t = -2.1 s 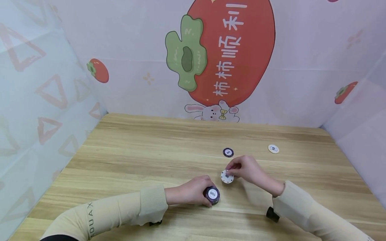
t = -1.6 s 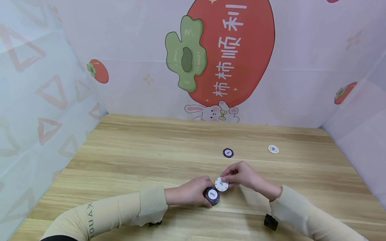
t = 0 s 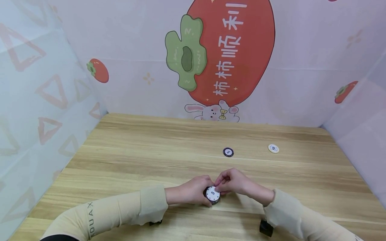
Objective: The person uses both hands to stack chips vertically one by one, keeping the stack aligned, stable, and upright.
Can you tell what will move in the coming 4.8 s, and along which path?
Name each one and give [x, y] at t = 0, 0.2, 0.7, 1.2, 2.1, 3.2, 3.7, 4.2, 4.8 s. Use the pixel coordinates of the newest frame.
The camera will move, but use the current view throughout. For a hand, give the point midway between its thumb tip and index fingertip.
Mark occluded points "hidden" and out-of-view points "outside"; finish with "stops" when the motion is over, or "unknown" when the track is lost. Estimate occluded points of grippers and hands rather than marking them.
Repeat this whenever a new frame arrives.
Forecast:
purple poker chip: [228, 152] [228, 152] [228, 152] [228, 152] [227, 155] [230, 159] [229, 165] [228, 175] [222, 182]
right hand: [213, 189] [213, 188] [216, 173] [218, 162] [223, 156] [225, 159] [224, 166] [223, 173] [219, 178]

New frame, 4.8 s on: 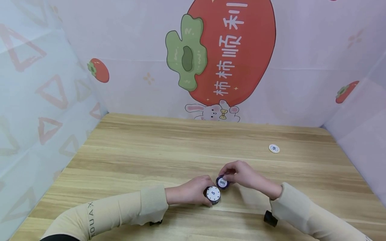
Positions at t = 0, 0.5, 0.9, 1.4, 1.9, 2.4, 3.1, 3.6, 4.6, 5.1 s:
purple poker chip: [223, 182] [220, 187] [217, 192] [215, 192] stops
right hand: [219, 178] [217, 183] [216, 187] [214, 189] [213, 189] [218, 177] [246, 153] [259, 145] [269, 146] [269, 147]

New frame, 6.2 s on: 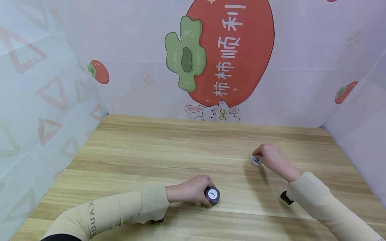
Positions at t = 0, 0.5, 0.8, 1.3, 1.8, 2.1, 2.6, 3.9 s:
white poker chip marked 50: [256, 161] [249, 168] [242, 171] [237, 173] [231, 176] [227, 179] [220, 185] [214, 192]
right hand: [254, 156] [246, 163] [240, 167] [235, 169] [229, 173] [225, 176] [218, 181] [213, 188]

